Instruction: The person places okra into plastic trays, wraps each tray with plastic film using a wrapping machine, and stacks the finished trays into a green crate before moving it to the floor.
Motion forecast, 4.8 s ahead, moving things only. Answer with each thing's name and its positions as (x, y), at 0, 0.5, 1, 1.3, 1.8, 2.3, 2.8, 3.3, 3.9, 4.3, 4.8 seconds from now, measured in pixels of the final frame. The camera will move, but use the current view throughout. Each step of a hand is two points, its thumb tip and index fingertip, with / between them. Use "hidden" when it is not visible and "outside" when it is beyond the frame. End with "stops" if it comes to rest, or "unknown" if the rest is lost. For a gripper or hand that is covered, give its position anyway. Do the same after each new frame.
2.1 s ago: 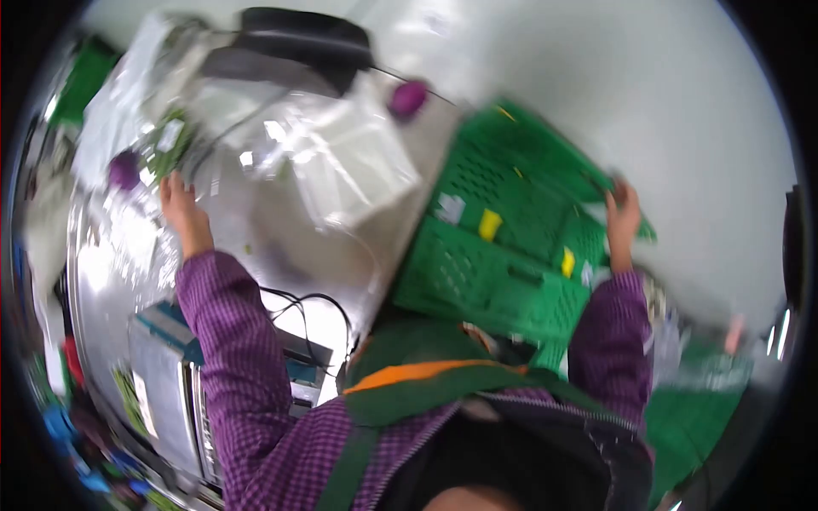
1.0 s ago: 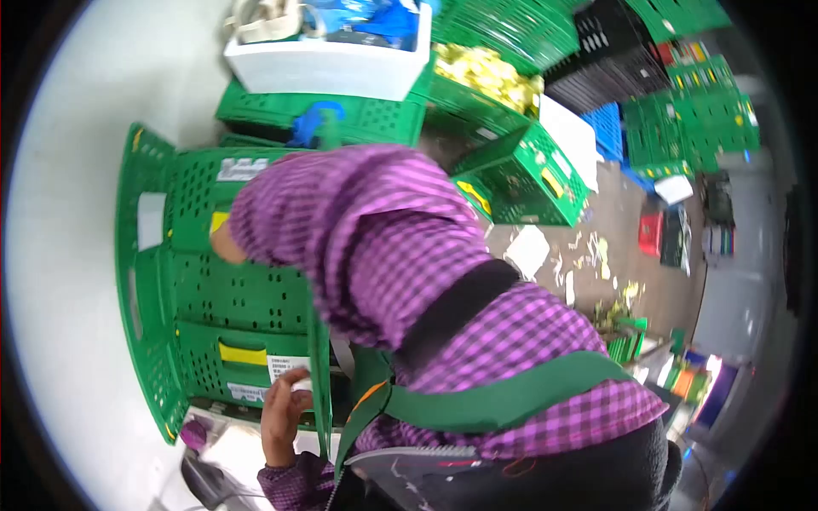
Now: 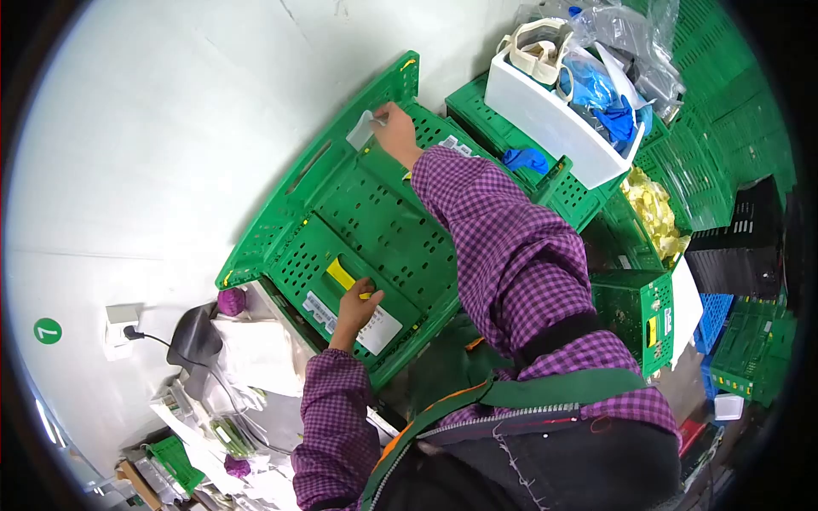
green folding plastic crate: (358, 230) (383, 223) (387, 220) (383, 219) (362, 245) (370, 242) (353, 255) (338, 312) (347, 80) stops
small white paper label: (362, 129) (385, 327) (590, 195) (581, 209) stops
left hand: (380, 294)/(366, 280) (372, 292)/(362, 279) (387, 278)/(366, 285) (376, 281)/(361, 287) (325, 312)/(321, 313) (315, 317)/(309, 327) (277, 351)/(276, 356) (313, 373)/(299, 364) outside outside outside
right hand: (374, 125)/(378, 113) (434, 296)/(421, 286) (599, 209)/(603, 205) (571, 213)/(578, 199) (424, 223)/(428, 206) (484, 126)/(487, 124) (517, 113)/(520, 114) (285, 224)/(287, 213) outside outside outside

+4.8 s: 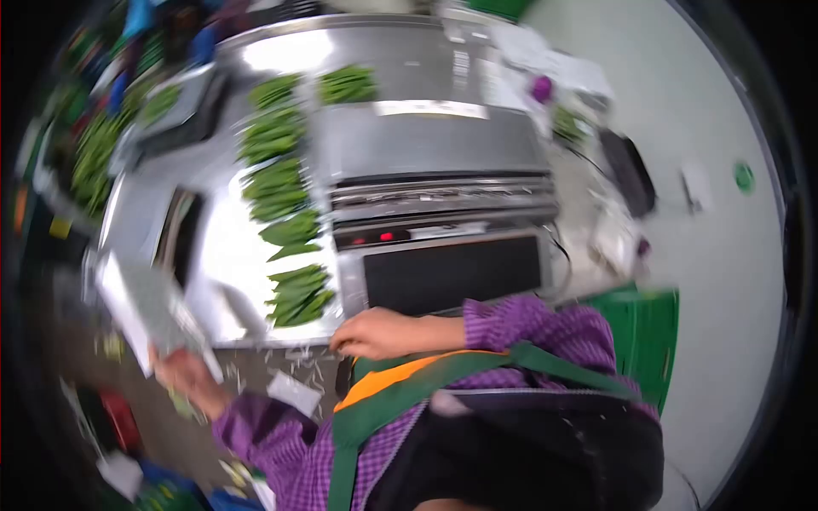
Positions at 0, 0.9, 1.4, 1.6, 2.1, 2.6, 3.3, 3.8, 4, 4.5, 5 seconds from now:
white sticker sheet: (153, 313) (392, 502) outside outside outside hidden hidden hidden hidden hidden hidden
clear tray of okra: (299, 294) (299, 294) (299, 294) (299, 294) (299, 294) (294, 297) (246, 306) (442, 146) (442, 152) (443, 140) (447, 136)
left hand: (163, 353)/(156, 330) (392, 506)/(389, 507) (409, 505)/(400, 501) (408, 508)/(405, 506) (331, 420)/(323, 415) (252, 303)/(248, 299) (205, 302)/(206, 296) (392, 142)/(387, 133) (397, 141)/(390, 135) (390, 142)/(383, 134) (381, 206)/(365, 191)
right hand: (350, 351)/(341, 347) (453, 396)/(445, 396) (468, 380)/(461, 377) (469, 385)/(463, 379) (444, 386)/(447, 378) (346, 350)/(342, 339) (295, 303)/(294, 285) (492, 145)/(490, 136) (492, 150)/(489, 143) (491, 145)/(490, 140) (515, 185)/(514, 183)

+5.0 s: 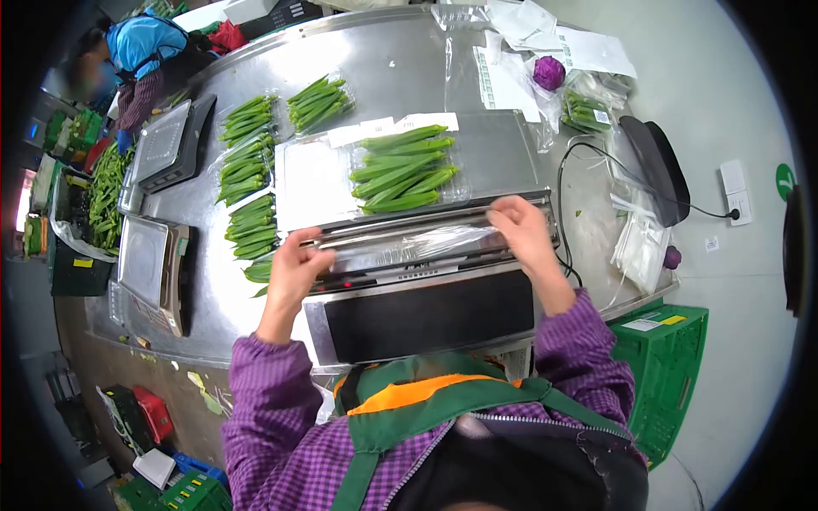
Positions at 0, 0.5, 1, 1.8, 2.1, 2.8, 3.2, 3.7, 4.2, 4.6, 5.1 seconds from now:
green folding plastic crate: (665, 373) (665, 373) (665, 373) (665, 373) (665, 373) (665, 373) (665, 373) (669, 390) (655, 359) stops
clear tray of okra: (404, 169) (404, 169) (407, 179) (423, 335) (425, 369) (526, 369) (683, 370) (639, 334) hidden hidden hidden
clear tray of okra: (247, 156) (247, 156) (247, 156) (247, 156) (247, 156) (247, 156) (247, 156) (247, 156) (247, 156) (247, 156) (251, 175)
clear plastic wrapping film: (415, 243) (397, 134) (412, 208) (420, 235) stops
left hand: (331, 259)/(319, 239) (268, 115)/(279, 137) (339, 169)/(359, 180) (349, 343)/(360, 353) (367, 376)/(372, 381) (493, 357)/(501, 351) (649, 382)/(661, 365) (624, 381)/(637, 375) (406, 302)/(403, 290) (212, 254)/(210, 248) (214, 192)/(213, 188)
right hand: (490, 219)/(492, 215) (513, 80)/(490, 62) (459, 156)/(450, 168) (493, 311)/(490, 305) (485, 359)/(481, 353) (520, 416)/(521, 396) (668, 398)/(669, 388) (645, 349)/(641, 348) (637, 306)/(637, 290) (242, 242)/(241, 228) (270, 161)/(277, 157)

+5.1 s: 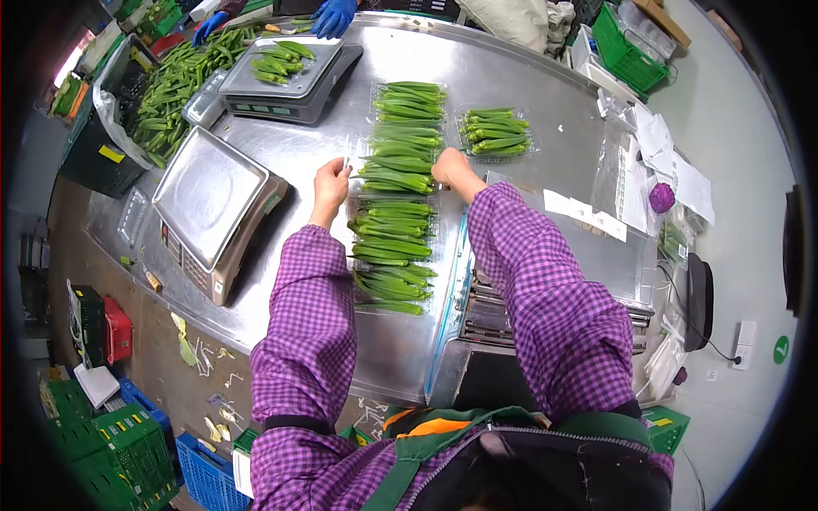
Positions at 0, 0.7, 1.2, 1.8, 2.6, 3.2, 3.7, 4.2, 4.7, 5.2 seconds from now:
clear tray of okra: (397, 169) (592, 266) stops
clear plastic wrapping film: (543, 306) (543, 306) (540, 306) (584, 301) (573, 342) (577, 334) (577, 339) stops
left hand: (348, 166)/(344, 159) (554, 268)/(550, 245) (521, 320)/(513, 296) (617, 289)/(618, 277) (594, 294)/(595, 291) (592, 302)/(593, 289) (588, 301)/(589, 294) (590, 299)/(592, 291) (586, 297)/(585, 293) (575, 313)/(580, 296)
right hand: (437, 170)/(442, 167) (625, 279)/(622, 265) (627, 326)/(627, 324) (686, 333)/(679, 331) (650, 390)/(641, 393) (654, 380)/(646, 381) (653, 380)/(645, 382) (652, 381)/(644, 382) (652, 381)/(644, 381) (648, 380)/(641, 356)

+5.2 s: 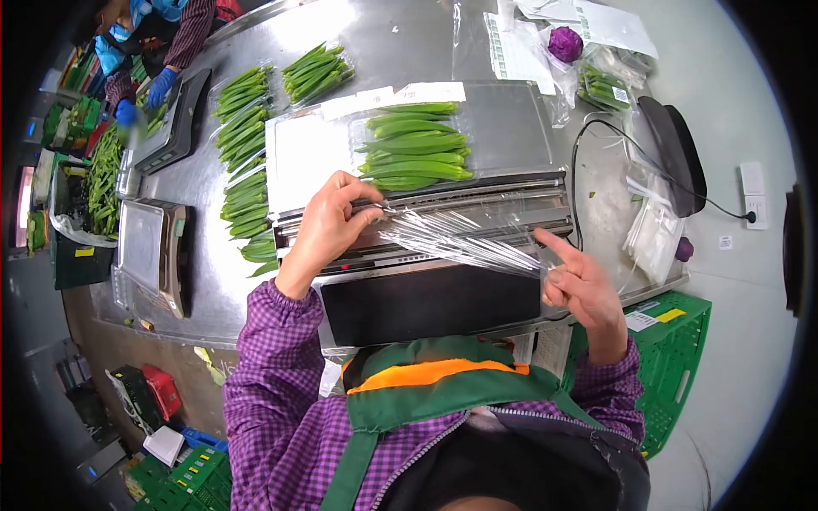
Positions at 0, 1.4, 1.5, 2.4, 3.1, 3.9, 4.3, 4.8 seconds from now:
clear tray of okra: (414, 146) (414, 146) (417, 143) (429, 313) (433, 345) (572, 348) (649, 371) (629, 372)
clear plastic wrapping film: (458, 240) (403, 153) (402, 160) (421, 207) stops
left hand: (373, 211)/(371, 190) (339, 114)/(351, 105) (335, 115)/(352, 112) (361, 323)/(371, 335) (401, 361)/(409, 350) (539, 358)/(542, 344) (582, 382)/(586, 366) (560, 365)/(560, 349)
right hand: (554, 273)/(539, 237) (446, 92)/(444, 93) (451, 95)/(449, 98) (492, 314)/(485, 324) (465, 358)/(453, 351) (609, 392)/(600, 359) (665, 392)/(667, 384) (648, 375)/(648, 376)

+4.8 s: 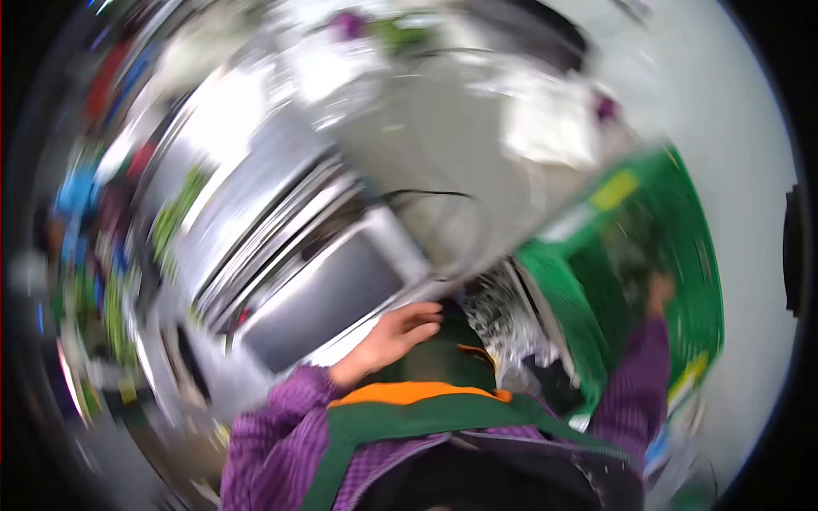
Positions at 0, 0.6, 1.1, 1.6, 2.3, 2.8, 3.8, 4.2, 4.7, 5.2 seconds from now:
clear tray of okra: (197, 299) (197, 299) (199, 304) (182, 254) (213, 219) (213, 219) (291, 333) (300, 345) (335, 371) (361, 340)
clear plastic wrapping film: (298, 243) (298, 243) (298, 243) (298, 243) (287, 248) (197, 214) (269, 256) (269, 256) hidden hidden
left hand: (430, 327)/(434, 309) (195, 357)/(196, 354) (189, 331)/(188, 326) (167, 295)/(166, 282) (209, 305)/(202, 295) (110, 271)/(116, 264) (244, 337)/(269, 343) (249, 365)/(264, 369) (299, 381)/(320, 377) (301, 354)/(314, 340)
right hand: (656, 267)/(657, 268) (186, 360)/(180, 352) (196, 287)/(195, 266) (188, 212)/(185, 194) (264, 218)/(271, 214) (147, 156)/(144, 149) (305, 298)/(320, 304) (329, 288)/(332, 288) (363, 379)/(355, 371) (378, 395)/(361, 365)

